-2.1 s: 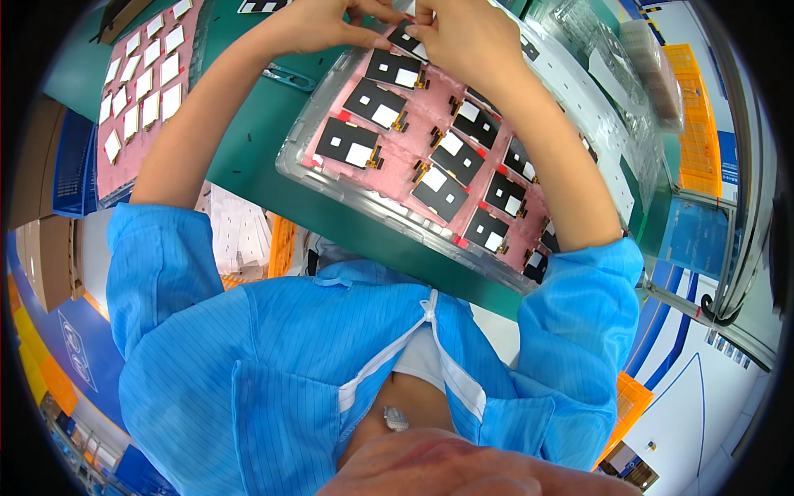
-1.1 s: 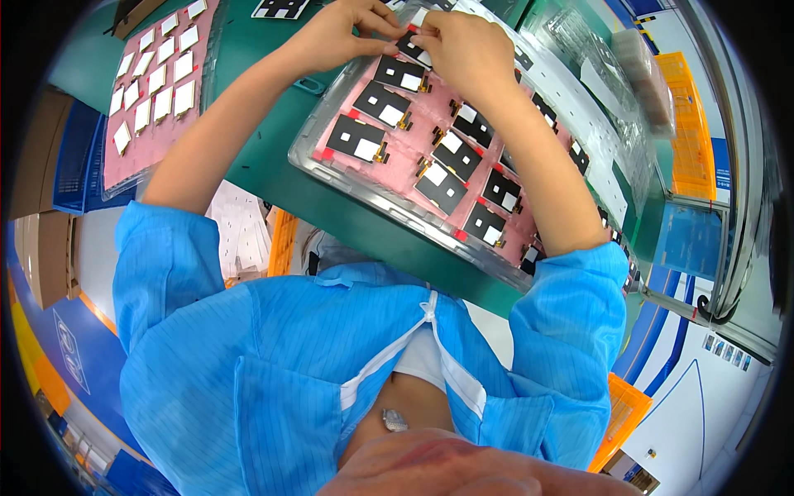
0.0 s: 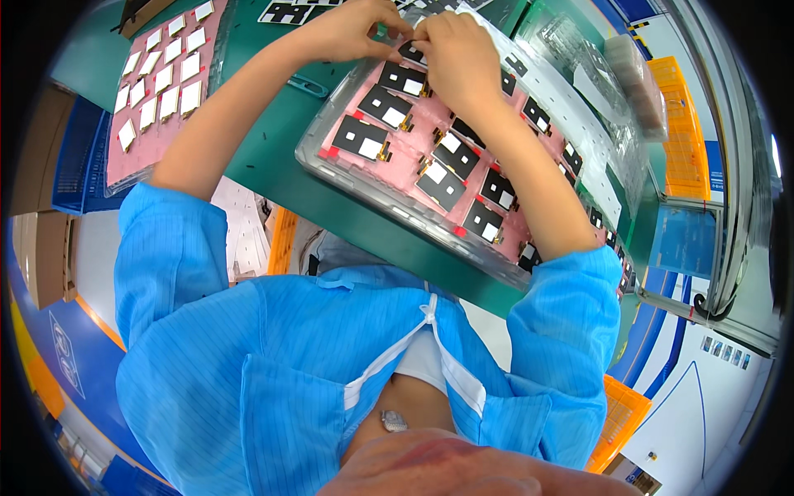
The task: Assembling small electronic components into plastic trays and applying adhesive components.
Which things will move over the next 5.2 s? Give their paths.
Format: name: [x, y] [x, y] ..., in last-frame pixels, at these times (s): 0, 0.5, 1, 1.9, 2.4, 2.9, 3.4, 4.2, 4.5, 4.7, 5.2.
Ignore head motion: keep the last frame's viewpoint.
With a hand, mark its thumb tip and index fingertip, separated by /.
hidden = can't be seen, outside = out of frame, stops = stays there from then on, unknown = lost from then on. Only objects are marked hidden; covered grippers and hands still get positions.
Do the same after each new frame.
left hand: [387, 62]/[399, 40] [390, 63]/[400, 37] [387, 66]/[397, 42] [390, 66]/[398, 42] [387, 65]/[397, 42] [389, 65]/[398, 41] [387, 68]/[399, 44] [380, 49]/[401, 32] [381, 61]/[401, 42] [377, 62]/[398, 43] [411, 10]/[417, 3]
right hand: [413, 39]/[424, 33] [426, 45]/[430, 31] [416, 49]/[424, 49] [412, 50]/[419, 53] [413, 51]/[420, 52] [415, 53]/[423, 49] [411, 51]/[426, 38] [525, 46]/[521, 50] [521, 58]/[518, 58] [518, 59]/[516, 60] [508, 81]/[510, 62]

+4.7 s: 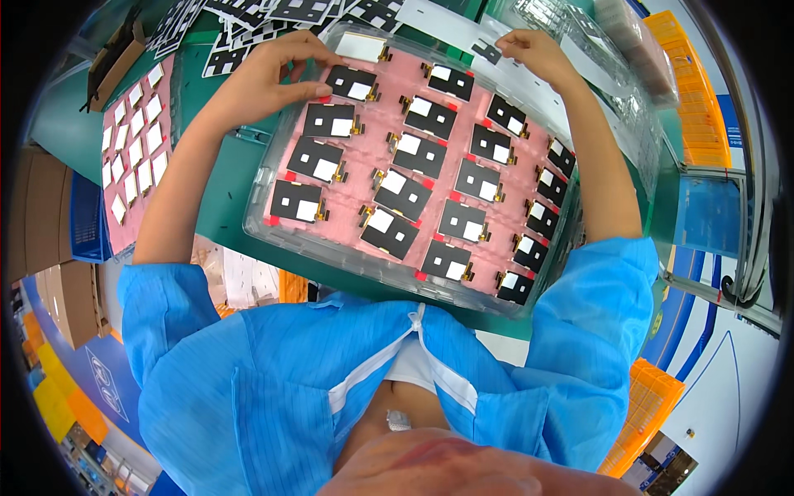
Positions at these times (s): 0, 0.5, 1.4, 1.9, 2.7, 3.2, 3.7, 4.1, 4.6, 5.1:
black adhesive film with square cutout: [486, 51] [486, 51] [484, 53] [483, 57] [476, 22] [409, 30] [397, 27] [372, 35] [371, 40] [373, 44]
left hand: [321, 94]/[339, 66] [342, 26]/[349, 15] [470, 45]/[468, 39] [478, 46]/[474, 36] [362, 2]/outside [336, 53]/[355, 28] [341, 61]/[353, 30] stops
right hand: [496, 45]/[495, 45] [491, 70]/[490, 47] [482, 64]/[490, 57] [487, 62]/[491, 59] [475, 24]/[482, 12] [426, 32]/[412, 22] [406, 31]/[400, 14] [379, 25]/[380, 22] [369, 33]/[372, 34] [367, 34]/[372, 36]

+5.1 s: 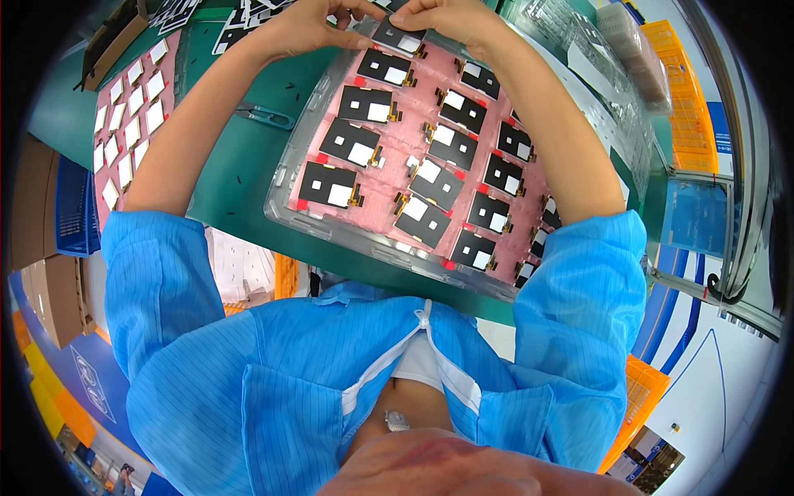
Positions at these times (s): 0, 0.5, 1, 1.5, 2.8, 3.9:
left hand: [365, 52]/[378, 22] [364, 52]/[378, 23] [363, 52]/[378, 23] [363, 51]/[379, 22] [368, 47]/[381, 22] [188, 225]/[193, 226]
right hand: [390, 24]/[394, 26] [389, 24]/[394, 27] [388, 24]/[394, 27] [389, 25]/[396, 25] [391, 29]/[405, 26] [295, 471]/[275, 452]

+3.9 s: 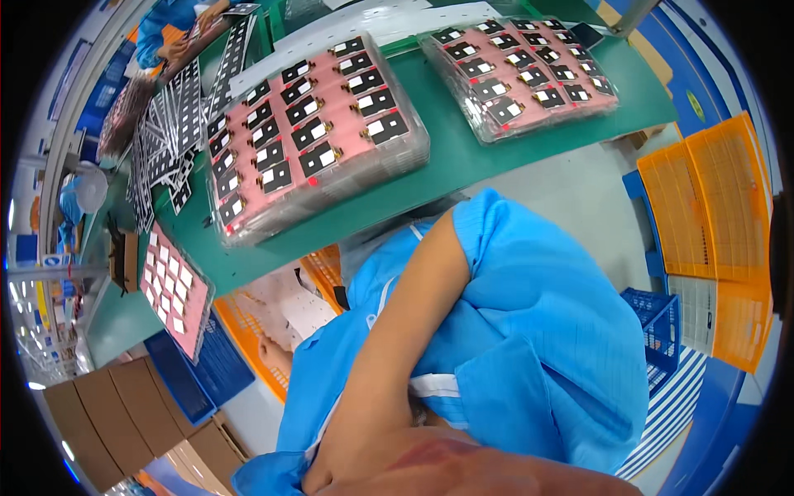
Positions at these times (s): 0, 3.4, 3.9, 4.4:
right hand: [346, 442]/[332, 433] [487, 322]/[475, 323] [474, 335]/[461, 332] [432, 190]/[427, 194]

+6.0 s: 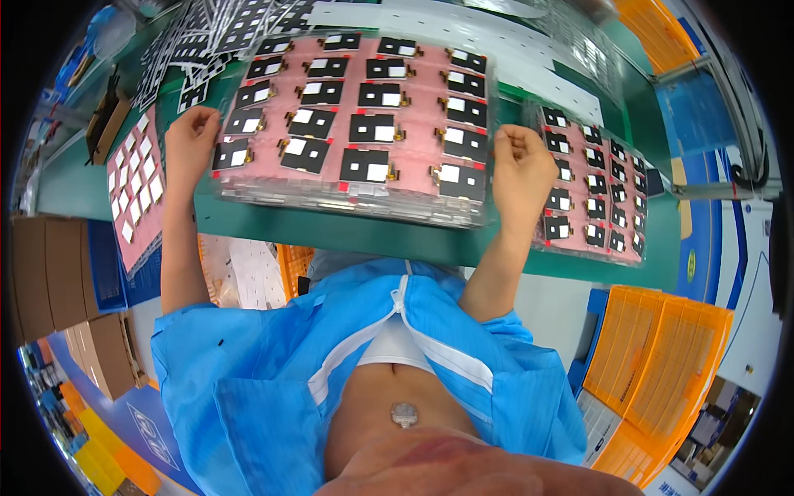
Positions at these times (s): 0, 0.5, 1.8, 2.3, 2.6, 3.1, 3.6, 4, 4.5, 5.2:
clear plastic tray of black-covered modules: [351, 114] [349, 108] [546, 71] [615, 191] [602, 189] [596, 182] [599, 191] stops
white display module with red tab: hidden hidden [459, 204] [459, 204] [459, 204] [459, 204] [459, 204] [459, 204] [452, 198] [494, 175]
pink foam liner sheet: hidden hidden [392, 151] [392, 151] [392, 151] [392, 151] [392, 151] [392, 151] [359, 157] [362, 146]
left hand: [216, 115]/[216, 116] [212, 110]/[214, 111] outside [564, 187]/[552, 176] [558, 216]/[550, 202] [557, 217]/[539, 185] [509, 241]/[521, 221] [427, 176]/[452, 158] [429, 152]/[462, 130] [445, 200]/[456, 178]
right hand: [502, 134]/[501, 132] [498, 131]/[499, 125] [642, 104]/[638, 94] [670, 215]/[670, 207] [656, 209]/[657, 201] [650, 201]/[650, 194] [679, 189]/[676, 180] [489, 181]/[497, 164] [452, 211]/[464, 178] [493, 198]/[505, 162]

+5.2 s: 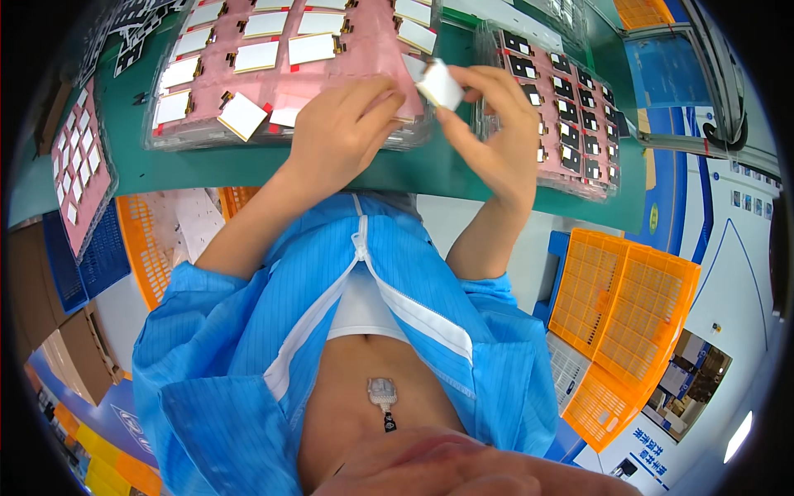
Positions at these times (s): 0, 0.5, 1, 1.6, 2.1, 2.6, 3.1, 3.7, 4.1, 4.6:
white display module with red tab: [439, 84] [389, 97] [394, 102] [303, 80] [341, 73] [316, 38] [329, 36] [345, 41] [344, 49] [326, 46]
white display module with red tab: [414, 68] [414, 68] [418, 76] [376, 57] [368, 66] stops
white display module with red tab: [417, 36] [417, 36] [417, 36] [417, 34] [417, 33] [418, 10] [321, 67] [337, 74] [331, 82] [316, 81]
white display module with red tab: [413, 11] [413, 11] [413, 11] [413, 11] [413, 11] [413, 11] [414, 6] outside outside [395, 16]
pink foam liner sheet: [292, 68] [292, 42] stops
left hand: [386, 119]/[397, 94] [367, 112]/[390, 61] [381, 122]/[404, 84] [298, 93]/[302, 49] [337, 77]/[338, 61] [289, 28]/[328, 18] [302, 26]/[326, 17] [323, 30]/[344, 23] [316, 40]/[339, 28] [294, 43]/[324, 27]
right hand: [440, 112]/[452, 74] [422, 87]/[423, 50] [420, 97]/[419, 64] [389, 81]/[388, 46] [413, 46]/[425, 24] [426, 21]/[427, 10] [399, 11]/outside outside outside [390, 14]/outside

